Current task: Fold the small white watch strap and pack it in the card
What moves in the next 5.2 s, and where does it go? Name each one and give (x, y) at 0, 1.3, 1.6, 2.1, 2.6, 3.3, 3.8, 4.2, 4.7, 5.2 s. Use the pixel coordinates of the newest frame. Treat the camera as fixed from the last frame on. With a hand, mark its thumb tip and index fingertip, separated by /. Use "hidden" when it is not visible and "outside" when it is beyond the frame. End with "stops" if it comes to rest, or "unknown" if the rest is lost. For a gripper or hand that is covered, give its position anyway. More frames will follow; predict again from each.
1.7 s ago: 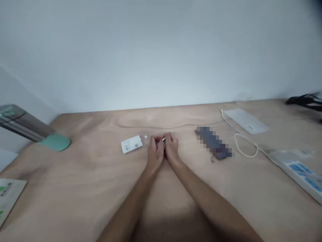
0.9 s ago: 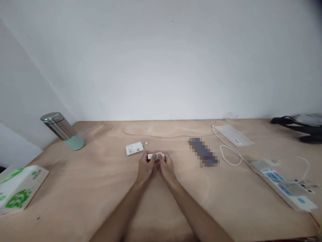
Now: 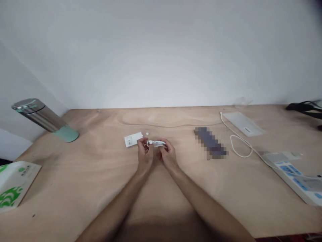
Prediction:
white wristwatch: (157, 143) (155, 143) (158, 143) (160, 139) (157, 136) (151, 138) (150, 139) (153, 143) stops
left hand: (152, 142)/(147, 139) (150, 138)/(151, 137) (153, 138)/(150, 135) (158, 141)/(156, 137) (155, 138)/(154, 135) (148, 138)/(146, 133) (146, 137)/(144, 133) (148, 138)/(146, 134) (150, 137)/(150, 135) (149, 137)/(144, 134)
right hand: (159, 146)/(157, 141) (160, 141)/(157, 140) (158, 146)/(160, 138) (159, 139)/(162, 134) (158, 134)/(159, 133) (155, 136)/(154, 136) (153, 137)/(152, 136) (155, 138)/(153, 139) (153, 136)/(152, 136) (154, 138)/(154, 128)

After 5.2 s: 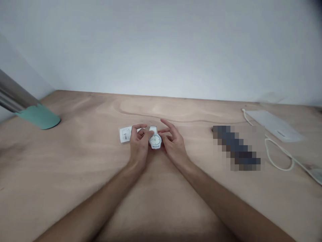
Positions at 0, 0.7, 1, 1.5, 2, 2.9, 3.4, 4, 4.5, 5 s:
white wristwatch: (155, 140) (163, 127) (163, 132) (163, 132) (163, 132) (161, 128) (166, 130) (169, 128) (162, 126) (161, 125)
left hand: (154, 131)/(146, 126) (157, 130)/(154, 136) (161, 132)/(157, 138) (162, 129)/(158, 136) (161, 129)/(157, 135) (161, 128)/(158, 136) (162, 128)/(160, 139) (164, 132)/(160, 130) (160, 130)/(160, 130) (159, 129)/(160, 128)
right hand: (160, 133)/(160, 120) (159, 132)/(158, 130) (161, 132)/(160, 131) (164, 131)/(161, 131) (162, 129)/(160, 132) (161, 128)/(157, 129) (168, 129)/(164, 129) (165, 126)/(169, 125) (163, 130)/(162, 122) (160, 131)/(161, 125)

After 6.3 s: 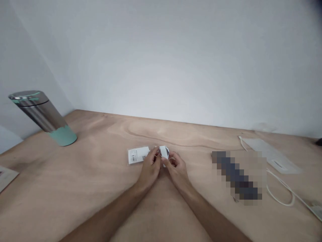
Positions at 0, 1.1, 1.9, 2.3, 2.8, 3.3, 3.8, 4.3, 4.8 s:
white wristwatch: (164, 152) (175, 168) (175, 167) (174, 164) (174, 163) (173, 163) (173, 156) (173, 155) (180, 161)
left hand: (162, 153)/(166, 150) (163, 162)/(167, 163) (169, 159)/(171, 165) (171, 159)/(172, 164) (174, 160)/(171, 163) (177, 160)/(174, 164) (172, 157)/(172, 161) (168, 161)/(172, 157) (149, 159)/(144, 143)
right hand: (162, 157)/(163, 155) (174, 169)/(170, 163) (169, 166)/(166, 161) (170, 165)/(165, 162) (173, 163)/(165, 161) (171, 164)/(165, 162) (174, 164)/(169, 156) (171, 165)/(172, 157) (177, 161)/(172, 163)

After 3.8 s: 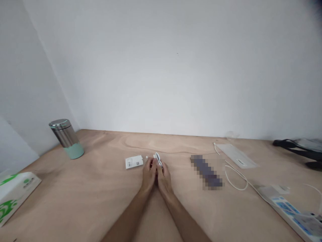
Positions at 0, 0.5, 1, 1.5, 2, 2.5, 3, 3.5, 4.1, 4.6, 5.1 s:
white wristwatch: (158, 159) (159, 158) (163, 162) (173, 160) (163, 162) (159, 166) (159, 166) (163, 165) (160, 165) (160, 166) hidden
white card package with printed label: (134, 161) (134, 161) (135, 160) (152, 162) (157, 167) (156, 169) stops
left hand: (157, 158)/(158, 162) (155, 163)/(158, 160) (142, 164)/(138, 152) (154, 165)/(150, 154) (160, 171)/(159, 159) (159, 171)/(159, 161) (159, 170)/(158, 160) (158, 172)/(158, 163) (158, 171)/(159, 164) (158, 172)/(159, 166) (160, 171)/(157, 168)
right hand: (159, 163)/(157, 160) (157, 165)/(159, 161) (160, 161)/(159, 165) (169, 160)/(172, 157) (165, 162)/(163, 156) (162, 161)/(159, 163) (162, 161)/(161, 160) (167, 161)/(165, 161) (163, 163)/(161, 162) (162, 164)/(159, 159) (166, 163)/(166, 157)

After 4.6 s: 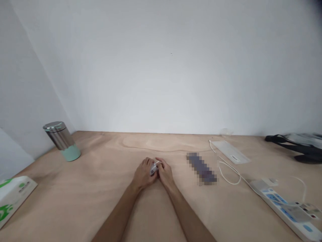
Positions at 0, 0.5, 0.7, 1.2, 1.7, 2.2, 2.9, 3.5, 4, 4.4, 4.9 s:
white card package with printed label: (152, 170) (153, 168) (152, 166) (151, 164) (148, 168) (146, 169) stops
left hand: (155, 171)/(156, 165) (157, 170)/(154, 166) (156, 169)/(154, 165) (152, 169)/(153, 162) (145, 160)/(147, 162) (139, 156)/(141, 159) (142, 157)/(143, 161) stops
right hand: (159, 163)/(156, 158) (163, 161)/(163, 155) (164, 159)/(166, 154) (165, 161)/(164, 158) (155, 164)/(154, 162) (153, 166)/(150, 162) (151, 168)/(148, 165) stops

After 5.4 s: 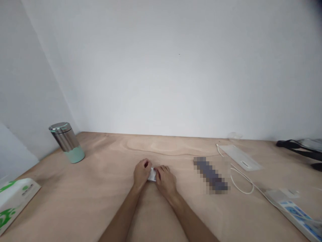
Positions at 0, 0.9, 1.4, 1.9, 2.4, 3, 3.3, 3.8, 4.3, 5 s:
white wristwatch: hidden hidden hidden hidden hidden (156, 163) (157, 165) (160, 163) (165, 163) (163, 162)
white card package with printed label: (152, 175) (152, 175) (152, 175) (154, 174) (159, 167) (151, 163) (147, 161) (146, 160) (142, 164) (142, 164)
left hand: (149, 162)/(151, 166) (149, 163)/(150, 165) (149, 163)/(151, 166) (149, 162)/(150, 166) (163, 174)/(160, 161) (158, 168)/(154, 157) (156, 168)/(156, 157) (157, 169)/(157, 156) (158, 168)/(161, 162) (163, 169)/(161, 167)
right hand: (157, 172)/(153, 170) (157, 172)/(153, 169) (157, 172)/(153, 170) (161, 171)/(155, 165) (171, 163)/(171, 159) (160, 164)/(158, 163) (158, 167)/(156, 165) (164, 163)/(163, 163) (168, 160)/(168, 160) (163, 161)/(163, 162)

